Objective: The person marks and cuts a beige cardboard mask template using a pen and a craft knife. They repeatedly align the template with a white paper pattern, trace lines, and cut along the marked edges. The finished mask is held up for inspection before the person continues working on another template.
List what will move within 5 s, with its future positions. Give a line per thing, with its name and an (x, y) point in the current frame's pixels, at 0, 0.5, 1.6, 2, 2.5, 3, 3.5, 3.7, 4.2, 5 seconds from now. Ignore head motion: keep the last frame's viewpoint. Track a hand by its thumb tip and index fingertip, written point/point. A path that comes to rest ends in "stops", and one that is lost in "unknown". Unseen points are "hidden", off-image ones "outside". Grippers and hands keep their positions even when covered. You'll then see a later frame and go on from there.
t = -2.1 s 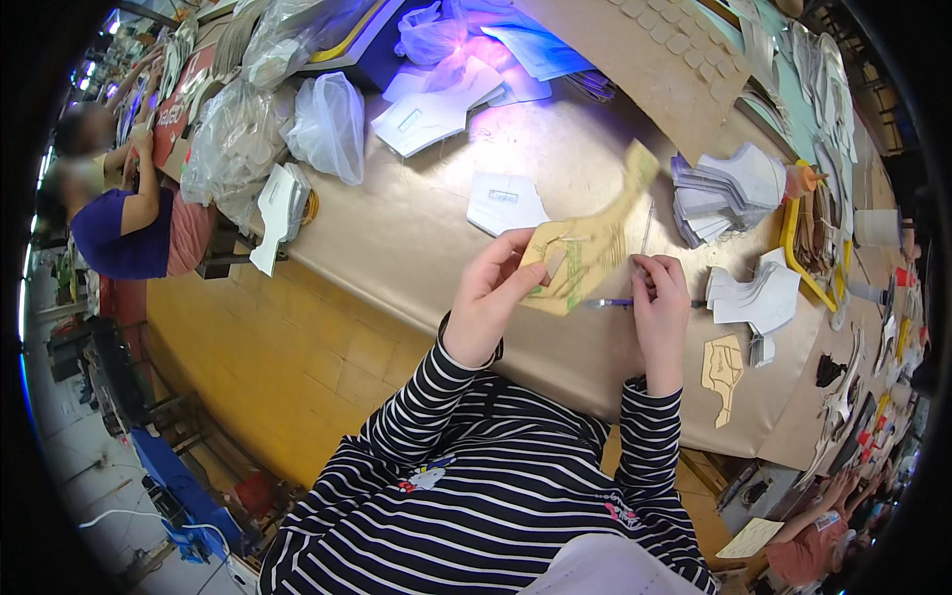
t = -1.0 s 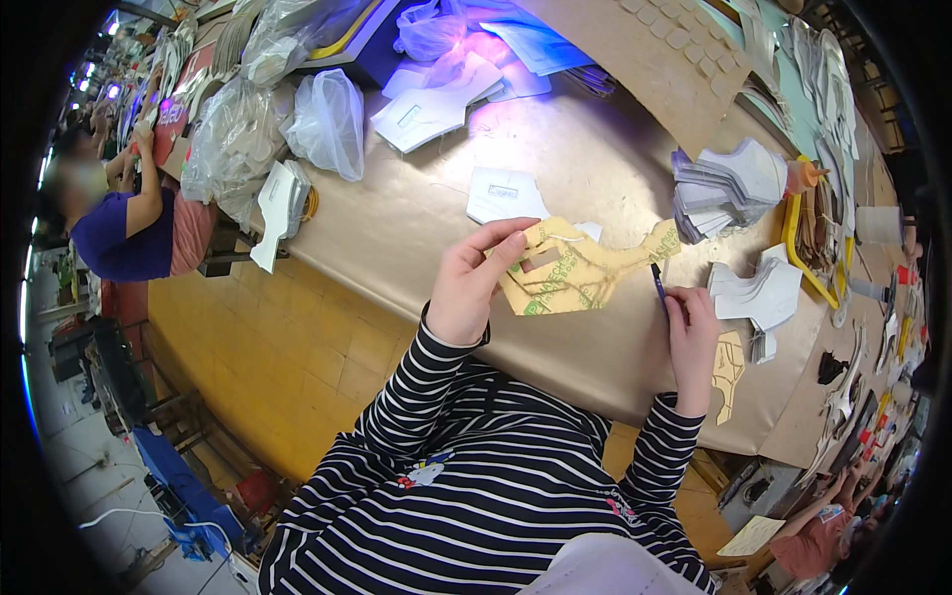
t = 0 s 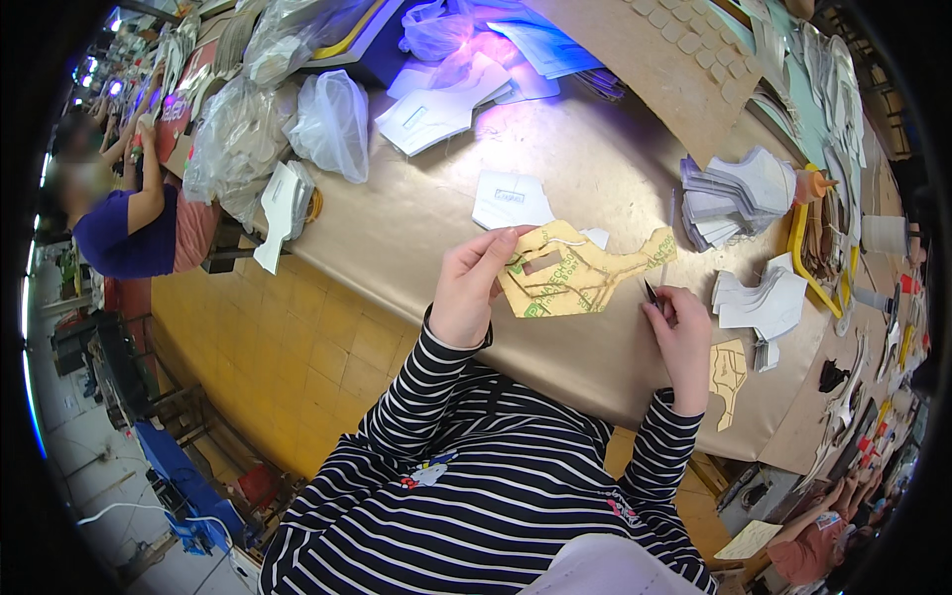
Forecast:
beige cardboard template: (574, 274) (585, 252) (521, 245) (538, 297) (558, 298) (550, 293) (546, 296) (545, 299) (569, 278) (661, 246)
purple craft knife: (654, 299) (620, 354) (672, 262) (692, 271) (692, 293) (691, 316) stops
thin silver pen: (663, 274) (663, 274) (663, 274) (663, 274) (626, 231) (569, 294) hidden hidden hidden hidden
white cut pattern piece: (513, 202) (513, 202) (513, 202) (513, 202) (513, 212) (452, 108) (431, 113) (428, 117) (441, 112) (488, 112)
left hand: (506, 232)/(534, 230) (544, 253)/(538, 212) (476, 239)/(477, 223) (496, 283)/(502, 269) (500, 223)/(488, 166) (436, 122)/(426, 98) (436, 140)/(404, 119) (439, 146)/(398, 120) (431, 122)/(408, 111) (455, 144)/(456, 130)
right hand: (653, 307)/(659, 299) (628, 314)/(609, 309) (663, 253)/(673, 244) (677, 267)/(685, 251) (637, 258)/(641, 250) (569, 324)/(574, 282) (567, 320)/(571, 279) (567, 319)/(571, 274) (594, 290)/(600, 271) (678, 259)/(690, 242)

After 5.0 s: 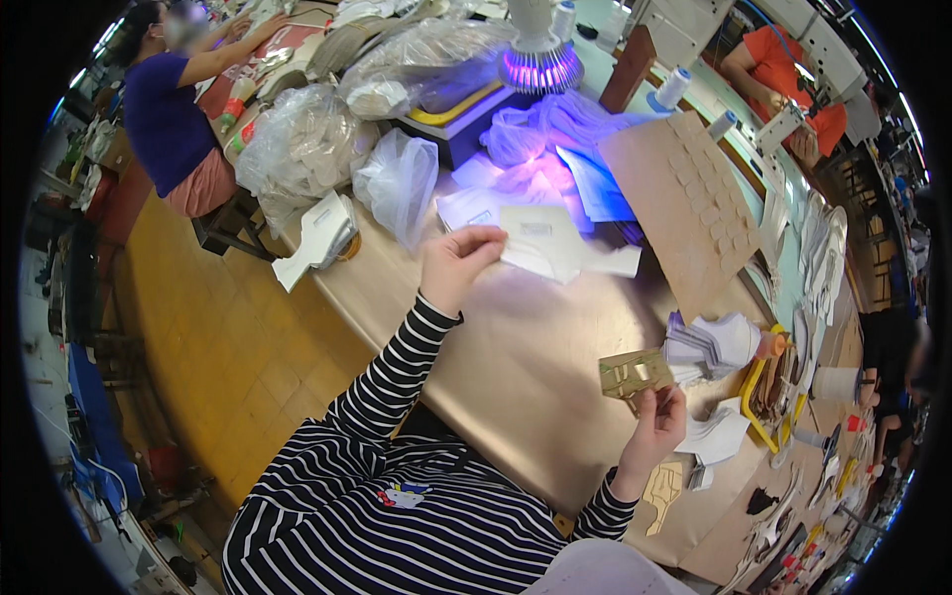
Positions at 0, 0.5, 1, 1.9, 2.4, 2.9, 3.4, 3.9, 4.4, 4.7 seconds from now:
beige cardboard template: (635, 376) (599, 335) (557, 289) (552, 290) (554, 290) (557, 289) stops
thin silver pen: hidden hidden (580, 276) (574, 277) (575, 278) (605, 271) (596, 326) (581, 307) (551, 316) (580, 324)
white cut pattern piece: (550, 244) (553, 277) (546, 234) (549, 238) (550, 239) (553, 243) stops
left hand: (498, 246)/(502, 234) (518, 295)/(516, 252) (519, 305)/(509, 246) (521, 310)/(521, 286) stops
right hand: (646, 389)/(659, 377) (619, 350)/(637, 325) (582, 293)/(586, 270) (578, 285)/(578, 262) (579, 285)/(578, 263) (603, 278)/(601, 242) (577, 292)/(577, 280) (548, 292)/(549, 281) (538, 300)/(533, 278) (548, 311)/(550, 298)

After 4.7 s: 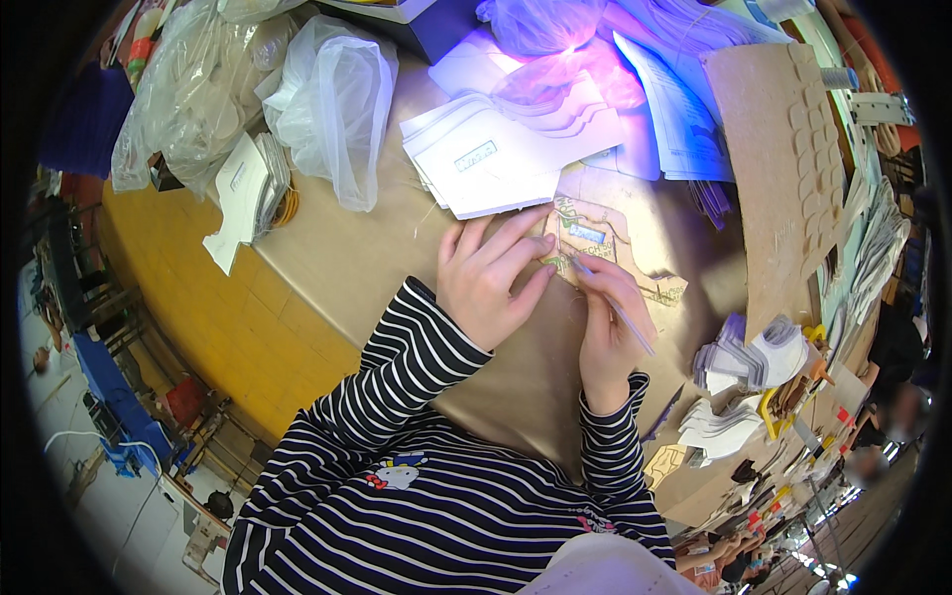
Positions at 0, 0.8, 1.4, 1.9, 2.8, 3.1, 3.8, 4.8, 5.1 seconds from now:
beige cardboard template: (598, 245) (594, 250) (599, 276) (575, 342) (575, 339) (575, 339) (638, 341) (582, 316) (583, 304)
thin silver pen: (616, 308) (656, 349) (619, 364) (597, 403) (594, 394) (601, 380) (610, 394) (622, 368) (619, 359)
white cut pattern piece: (598, 190) (600, 191) (600, 191) (590, 258) (562, 37) stops
white cut pattern piece: (492, 155) (492, 155) (492, 155) (492, 155) (492, 155) (502, 158) (559, 283) (594, 280) (600, 267)
left hand: (543, 270)/(545, 246) (539, 269)/(545, 230) (540, 262)/(540, 205) (528, 244)/(527, 233) (483, 64)/(476, 42) (462, 157)/(433, 108) (504, 194)/(515, 178) (533, 324)/(543, 286) (534, 313)/(551, 267)
right hand: (576, 285)/(582, 273) (633, 302)/(647, 290) (614, 340)/(625, 338) (601, 390)/(602, 391) (602, 379)/(604, 377) (601, 372)/(605, 371) (618, 377)/(629, 375) (616, 350)/(635, 331) (614, 346)/(626, 335)

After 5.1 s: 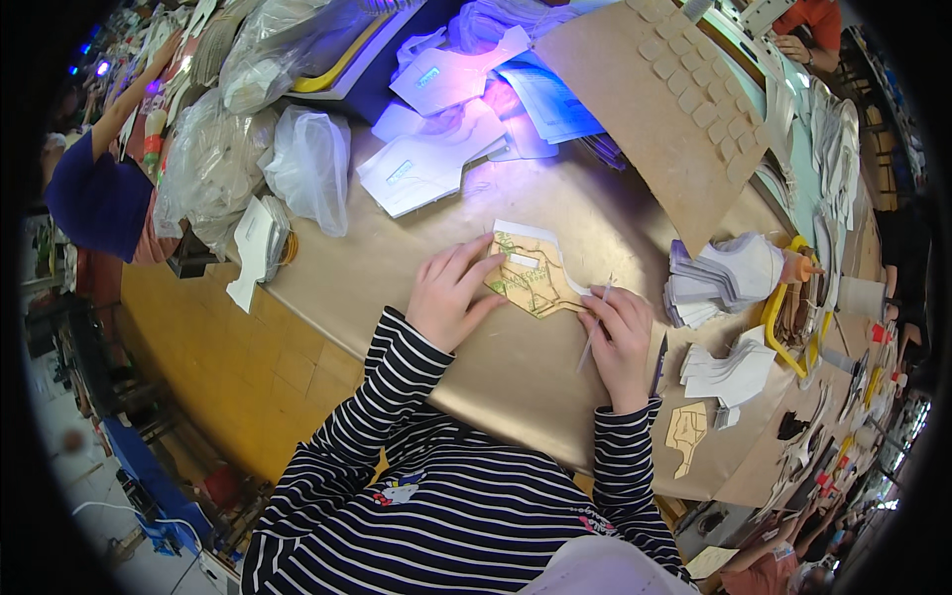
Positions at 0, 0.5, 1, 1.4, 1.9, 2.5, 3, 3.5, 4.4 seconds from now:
beige cardboard template: (535, 278) (533, 269) (534, 269) (535, 268) (535, 268) (534, 268) (537, 268) (537, 266) (548, 253)
left hand: (501, 302)/(501, 256) (500, 301)/(495, 254) (511, 305)/(502, 256) (512, 308)/(509, 260) (514, 309)/(511, 260) (516, 309)/(512, 260) (524, 299)/(510, 262) (533, 291)/(535, 269) (538, 279)/(552, 251)
right hand: (586, 318)/(591, 303) (584, 313)/(586, 296) (587, 316)/(584, 304) (587, 316)/(583, 304) (588, 314)/(582, 302) (588, 313)/(584, 302) (587, 313)/(584, 303) (583, 305)/(584, 298) (606, 281)/(604, 269)

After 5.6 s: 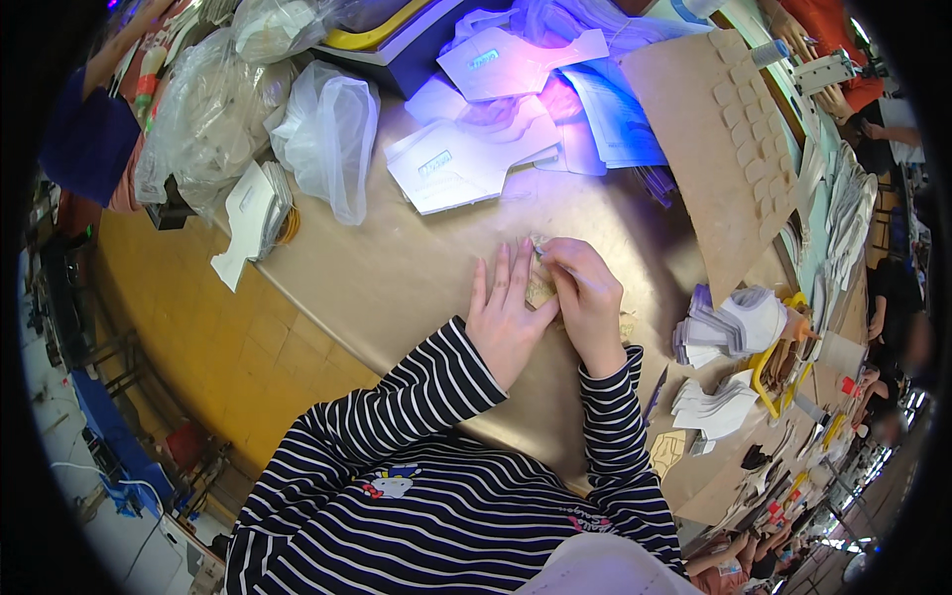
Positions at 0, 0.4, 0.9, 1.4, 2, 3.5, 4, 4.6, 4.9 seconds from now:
beige cardboard template: (544, 278) (556, 274) (554, 275) (543, 274) (555, 274) (545, 265) (548, 260) (559, 261) (558, 263)
thin silver pen: (565, 265) (598, 270) (596, 261) (573, 257) (608, 270) (564, 272) (571, 280) (564, 303) (596, 292)
left hand: (545, 313)/(550, 292) (544, 306)/(558, 283) (544, 303)/(559, 278) (545, 305)/(556, 276) (547, 301)/(564, 275) (540, 307)/(551, 281) (544, 305)/(550, 285) (538, 312)/(538, 288) (547, 307)/(553, 284)
right hand: (554, 261)/(552, 254) (571, 264)/(573, 255) (567, 260)/(568, 250) (551, 258)/(552, 243) (582, 267)/(581, 258) (544, 270)/(541, 261) (551, 277)/(548, 268) (542, 295)/(541, 288) (561, 286)/(562, 280)

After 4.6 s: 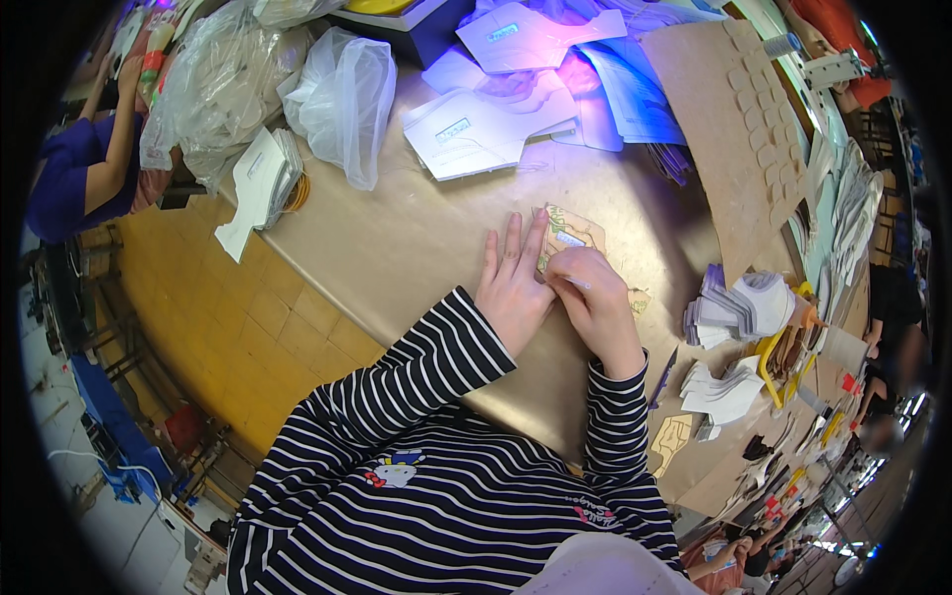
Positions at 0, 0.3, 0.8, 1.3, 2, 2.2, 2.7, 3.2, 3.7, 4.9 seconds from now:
thin silver pen: (577, 283) (610, 272) (646, 268) (644, 264) (631, 311) (632, 318) (604, 303) (602, 302) (607, 302) (618, 269)
left hand: (549, 294)/(549, 269) (558, 289)/(565, 266) (557, 286)/(576, 259) (552, 282)/(542, 219) (552, 282)/(555, 233) unknown
right hand: (556, 275)/(554, 267) (574, 266)/(576, 259) (609, 258)/(617, 254) (615, 254)/(624, 251) (602, 296)/(612, 294) (604, 302)/(614, 300) (579, 300)/(584, 294) (583, 296)/(587, 289) (584, 300)/(589, 290) (598, 260)/(602, 251)

